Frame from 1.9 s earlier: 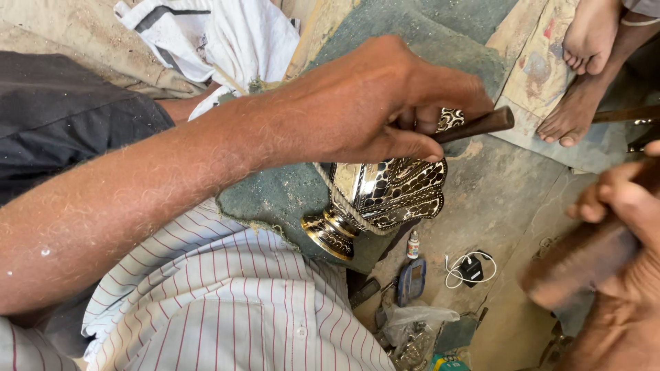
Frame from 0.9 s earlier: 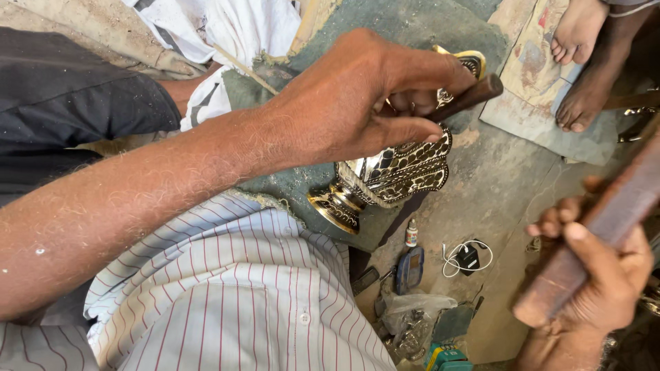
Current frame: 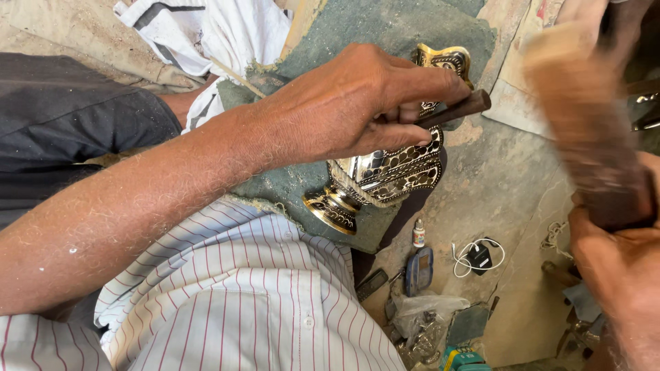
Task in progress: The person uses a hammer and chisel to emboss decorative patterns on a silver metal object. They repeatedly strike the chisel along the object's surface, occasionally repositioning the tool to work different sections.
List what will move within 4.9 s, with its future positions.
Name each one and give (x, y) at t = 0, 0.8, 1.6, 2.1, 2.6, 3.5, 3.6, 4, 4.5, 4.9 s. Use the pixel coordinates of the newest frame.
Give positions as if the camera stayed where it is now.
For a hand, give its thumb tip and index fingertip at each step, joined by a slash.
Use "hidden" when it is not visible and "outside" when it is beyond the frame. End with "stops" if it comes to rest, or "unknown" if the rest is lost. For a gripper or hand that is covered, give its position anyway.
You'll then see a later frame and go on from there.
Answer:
dark metal chisel: (449, 113) (448, 115) (452, 117) (454, 121) (457, 126) (456, 108) (457, 100) (462, 89) (464, 85) (439, 116)
wooden mallet stick: (590, 144) (568, 146) (638, 166) (617, 156) (657, 197) (646, 174) (617, 126) (642, 169) (643, 153) (628, 200)
left hand: (427, 141)/(465, 87) (432, 147)/(472, 94) (430, 145)/(470, 101) (434, 150)/(488, 104) (432, 151)/(482, 112) (439, 137)/(470, 85) (437, 127)/(473, 79) (441, 124)/(464, 70) (450, 117)/(484, 62) (427, 149)/(452, 96)
right hand: (582, 203)/(590, 184) (589, 177)/(606, 176) (567, 201)/(584, 180) (572, 208)/(597, 196) (575, 214)/(608, 197) (596, 176)/(607, 172) (597, 185)/(616, 182) (589, 176)/(625, 145) (573, 186)/(604, 154) (551, 206)/(597, 177)

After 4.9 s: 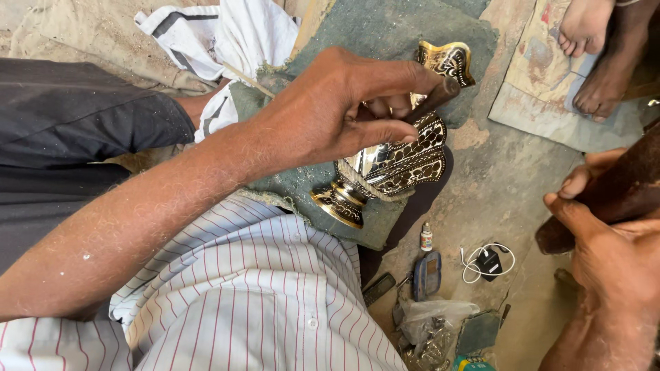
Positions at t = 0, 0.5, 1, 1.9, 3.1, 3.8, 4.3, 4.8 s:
dark metal chisel: (430, 103) (442, 105) (442, 102) (446, 100) (443, 97) (439, 97) (442, 100) (445, 101)
wooden mallet stick: (624, 191) (588, 152) outside (581, 129) outside outside outside (658, 197)
left hand: (420, 136)/(442, 83) (420, 139)/(464, 77) (424, 138)/(466, 80) (425, 131)/(459, 74) (425, 129)/(456, 72) (422, 130)/(452, 80) (424, 135)/(461, 79) (431, 138)/(464, 77)
right hand: (548, 199)/(593, 168) (602, 212)/(622, 186) (608, 197)/(634, 170) (596, 190)/(606, 158) (615, 188)/(638, 158) (626, 197)/outside (633, 191)/(658, 178) (626, 177)/outside

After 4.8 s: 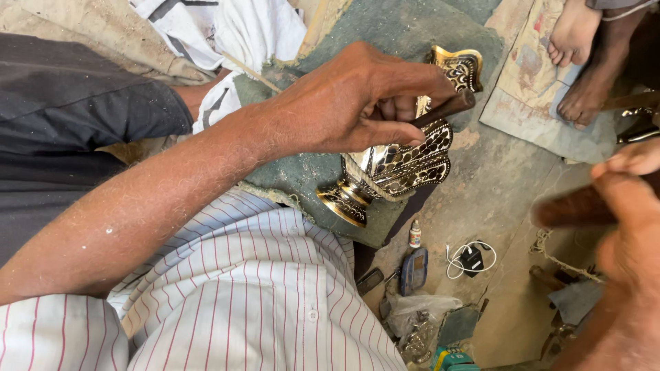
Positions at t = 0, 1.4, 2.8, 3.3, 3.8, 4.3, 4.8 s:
dark metal chisel: (439, 111) (505, 109) (514, 146) (503, 160) (505, 157) (511, 154) (519, 145)
wooden mallet stick: (619, 201) (467, 165) (490, 209) (544, 232) (540, 238) (542, 264) (562, 242)
left hand: (425, 144)/(457, 91) (484, 138)/(505, 111) (495, 160)/(525, 150) (475, 164)/(528, 151) (479, 167)/(505, 146) (481, 166)/(536, 147) (491, 164)/(546, 141)
right hand: (593, 182)/(623, 167) (441, 174)/(454, 158) (455, 239)/(469, 228) (468, 243)/(493, 228) (470, 243)/(485, 235) (489, 242)/(504, 240) (502, 230)/(518, 227)

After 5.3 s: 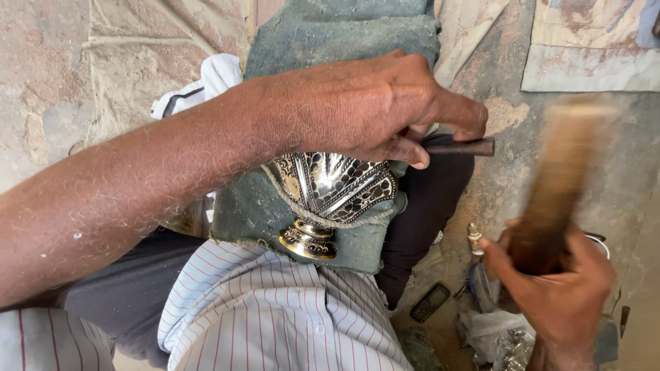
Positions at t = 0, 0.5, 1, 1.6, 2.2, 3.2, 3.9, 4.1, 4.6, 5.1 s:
dark metal chisel: (452, 147) (449, 145) (448, 146) (412, 110) (420, 114) (416, 179) (419, 179) (417, 177) (416, 173) (411, 176)
wooden mallet stick: (554, 196) (530, 195) (538, 193) (642, 111) outside (571, 219) (569, 175) (527, 178) (506, 148) (519, 148)
left hand: (429, 171)/(483, 128) (424, 171)/(475, 125) (424, 166)/(466, 130) (414, 145)/(399, 119) (416, 147)/(394, 127) (394, 203)/(430, 157) (399, 204)/(433, 158) (401, 204)/(436, 161) (399, 202)/(426, 158) (397, 198)/(429, 159)
right hand: (489, 249)/(510, 232) (489, 247)/(506, 229) (491, 243)/(506, 227) (595, 172)/(601, 173) (622, 151)/(629, 140) (493, 238)/(523, 221) (525, 231)/(542, 216) (523, 231)/(541, 221) (514, 205)/(529, 199) (512, 210)/(530, 191)

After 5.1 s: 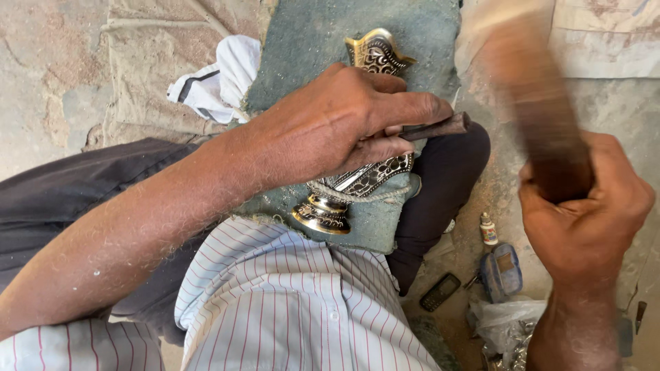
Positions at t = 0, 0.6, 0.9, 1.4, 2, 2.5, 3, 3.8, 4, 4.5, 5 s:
dark metal chisel: (430, 129) (440, 127) (443, 134) (446, 135) (432, 135) (430, 125) (426, 123) (436, 123) (433, 122) (439, 128) (438, 126)
wooden mallet stick: (536, 108) (577, 206) (582, 185) (557, 158) (525, 130) (536, 135) (525, 132) (558, 196) (561, 210) (550, 173) (544, 179)
left hand: (415, 152)/(448, 111) (419, 149)/(445, 106) (429, 157)/(468, 119) (422, 159)/(465, 119) (418, 153)/(444, 117) (413, 151)/(443, 111) (411, 148)/(443, 109) (408, 147)/(438, 110) (413, 150)/(439, 109) (415, 150)/(457, 110) (412, 147)/(453, 105)
right hand: (527, 172)/(547, 151) (522, 202)/(552, 189) (506, 200)/(526, 193) (517, 183)/(527, 186) (531, 204)/(548, 189) (510, 185)/(526, 176) (510, 178)/(528, 164) (508, 184)/(545, 175) (525, 203)/(573, 166) (473, 237)/(492, 218) (472, 232)/(494, 209)

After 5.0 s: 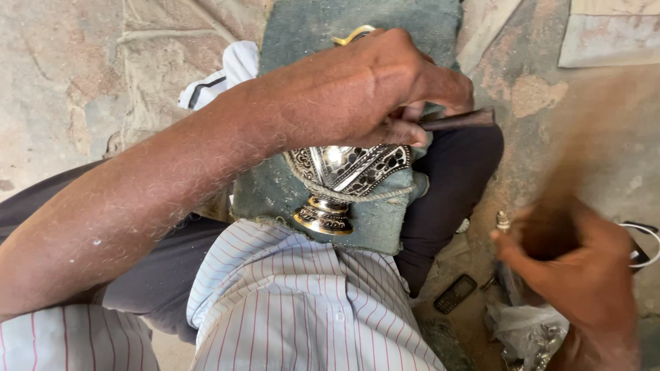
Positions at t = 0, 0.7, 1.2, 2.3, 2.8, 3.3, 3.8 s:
dark metal chisel: (452, 122) (453, 114) (452, 114) (459, 119) (464, 103) (447, 75) (456, 87)
wooden mallet stick: (572, 175) (608, 222) (608, 214) (567, 176) (613, 215) (650, 185) (651, 182)
left hand: (425, 144)/(468, 98) (424, 141)/(464, 90) (428, 140)/(466, 90) (435, 140)/(478, 96) (433, 128)/(474, 81) (429, 115)/(445, 68) (439, 121)/(461, 68)
right hand: (493, 234)/(517, 209) (529, 213)/(545, 211) (526, 214)/(541, 214) (497, 226)/(522, 197) (545, 214)/(561, 214) (563, 179)/(581, 193) (564, 203)/(588, 210)

